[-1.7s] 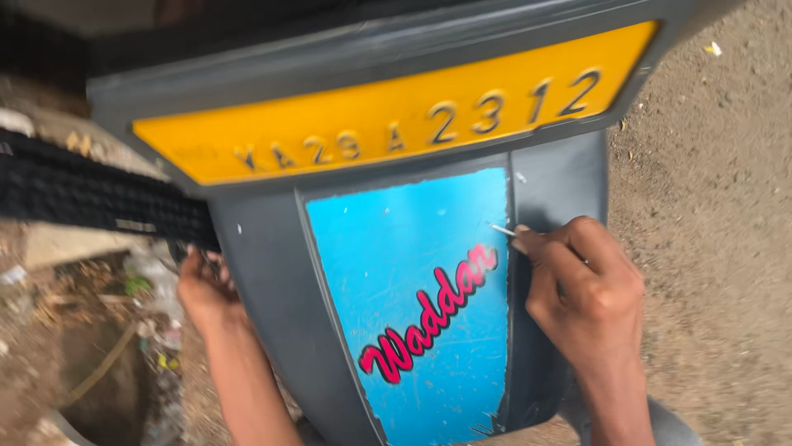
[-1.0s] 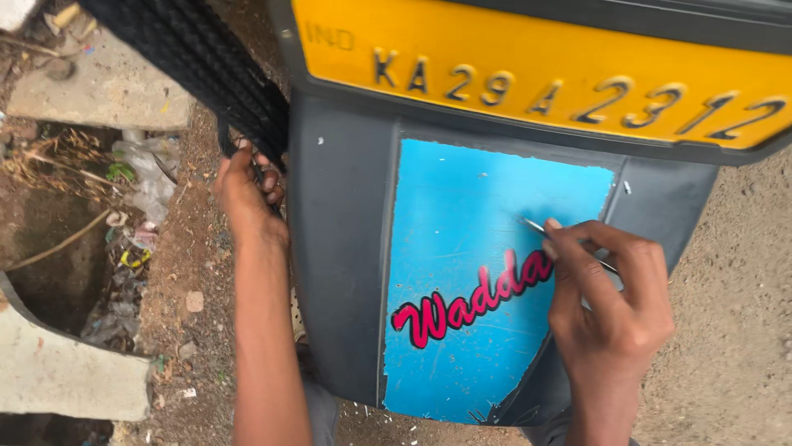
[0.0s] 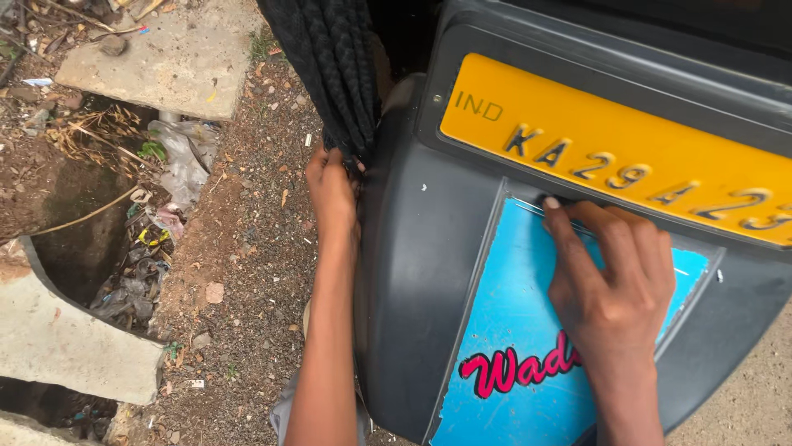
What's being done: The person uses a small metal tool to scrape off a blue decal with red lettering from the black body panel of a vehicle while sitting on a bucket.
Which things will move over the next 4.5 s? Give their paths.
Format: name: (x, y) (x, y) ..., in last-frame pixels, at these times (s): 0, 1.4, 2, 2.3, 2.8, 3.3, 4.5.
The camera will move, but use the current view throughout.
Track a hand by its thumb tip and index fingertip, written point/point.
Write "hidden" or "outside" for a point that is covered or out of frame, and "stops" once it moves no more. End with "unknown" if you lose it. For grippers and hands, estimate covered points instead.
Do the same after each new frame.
thin silvery strips: (582, 230) (588, 213) (594, 224) (587, 223) (594, 213) (588, 215) (620, 248)
left hand: (336, 148)/(349, 145) (331, 160)/(328, 156) (354, 187)/(363, 183) (332, 181)/(336, 181) (319, 160)/(315, 159) (327, 173)/(329, 172) (315, 149)/(327, 146)
right hand: (561, 227)/(548, 203) (583, 218)/(567, 191) (588, 238)/(574, 194) (583, 249)/(572, 199) (570, 215)/(575, 181) (554, 211)/(568, 185) (626, 253)/(646, 244)

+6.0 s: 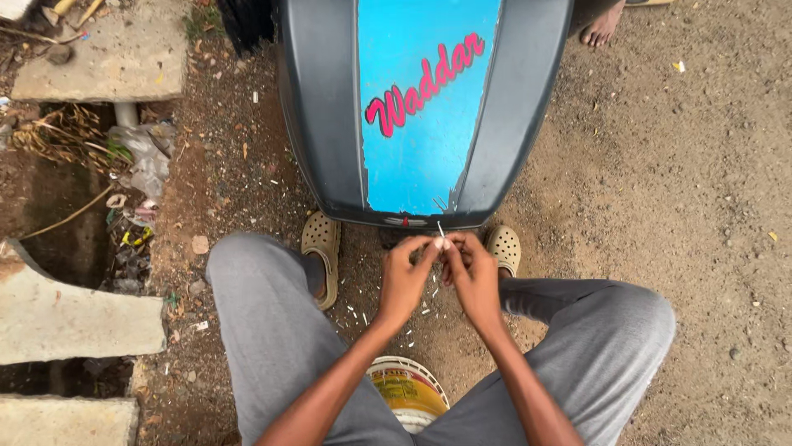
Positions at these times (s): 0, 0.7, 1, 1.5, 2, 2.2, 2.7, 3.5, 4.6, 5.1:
black craft knife with red end: hidden (407, 240) (408, 257) (424, 247) (442, 238) (447, 231) stops
thin silvery strips: (441, 234) (399, 238) (379, 240) (345, 243) (419, 231) (421, 222) (416, 218) stops
left hand: (439, 243)/(439, 240) (401, 207)/(410, 223) (396, 216)/(405, 235) (333, 189)/(348, 197) (444, 222)/(439, 223) (446, 218)/(441, 221) (442, 215)/(437, 215) stops
right hand: (447, 248)/(443, 242) (423, 255)/(395, 251) (399, 270)/(393, 274) (426, 262)/(412, 255) (446, 246)/(437, 269) (448, 238)/(439, 257) (448, 235)/(441, 255) stops

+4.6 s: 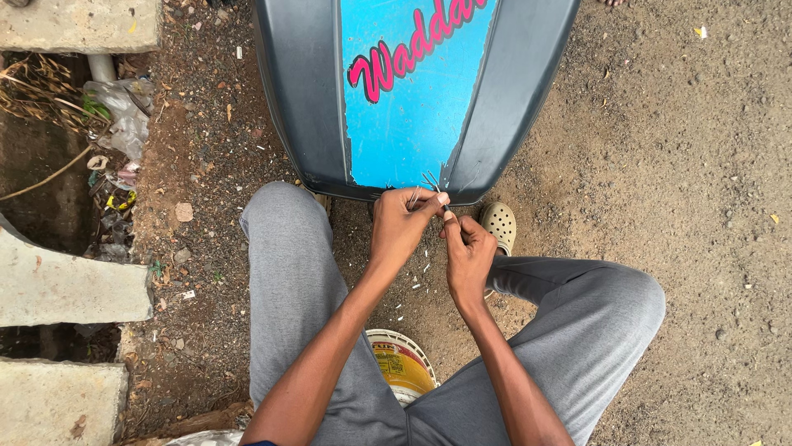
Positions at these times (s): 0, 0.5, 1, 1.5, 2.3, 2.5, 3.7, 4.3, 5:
black craft knife with red end: (447, 209) (447, 211) (446, 209) (445, 210) (447, 209) (447, 210) (446, 211) (445, 211) (441, 227)
right hand: (450, 215)/(445, 238) (451, 215)/(446, 237) (451, 214)/(449, 239) (451, 215)/(457, 241) (452, 215)/(458, 242) (452, 215)/(460, 243) (451, 216)/(459, 245) (451, 215)/(458, 243) (454, 221)/(441, 239)

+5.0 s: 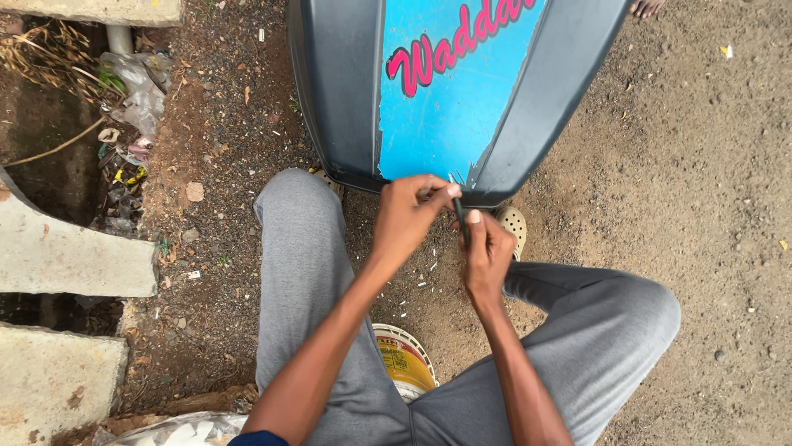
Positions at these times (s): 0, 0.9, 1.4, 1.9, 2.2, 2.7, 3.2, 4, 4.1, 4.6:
black craft knife with red end: (460, 217) (427, 234) (426, 237) (427, 236) (427, 236) (426, 237) (427, 236) (425, 235) (425, 233) (446, 228)
left hand: (455, 187)/(454, 190) (430, 206)/(426, 206) (432, 209)/(426, 209) (432, 210)/(427, 210) (432, 209)/(425, 209) (434, 209)/(426, 210) (434, 209)/(427, 210) (432, 210)/(425, 210) (432, 209)/(425, 210) (447, 197)/(447, 192)
right hand: (473, 212)/(458, 229) (449, 182)/(457, 182) (456, 179)/(465, 178) (457, 180)/(467, 182) (457, 180)/(468, 181) (464, 187)/(470, 179) (458, 189)/(465, 187) (460, 184)/(470, 185) (460, 184)/(469, 184) (463, 200)/(455, 214)

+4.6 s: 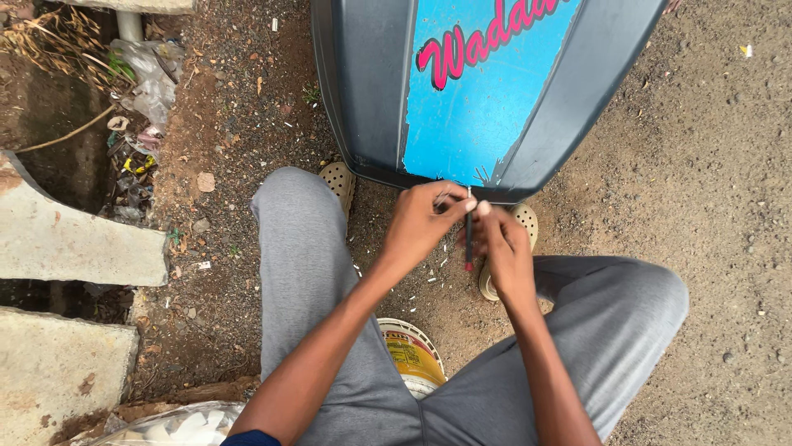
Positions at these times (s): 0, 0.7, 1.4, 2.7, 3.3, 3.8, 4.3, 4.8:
black craft knife with red end: (469, 233) (497, 215) (495, 214) (496, 207) stops
left hand: (473, 201)/(473, 196) (478, 191)/(477, 185) (495, 200)/(493, 198) (495, 193)/(493, 195) stops
right hand: (488, 205)/(478, 219) (502, 220)/(482, 234) (499, 218)/(488, 227) (502, 212)/(494, 218) stops

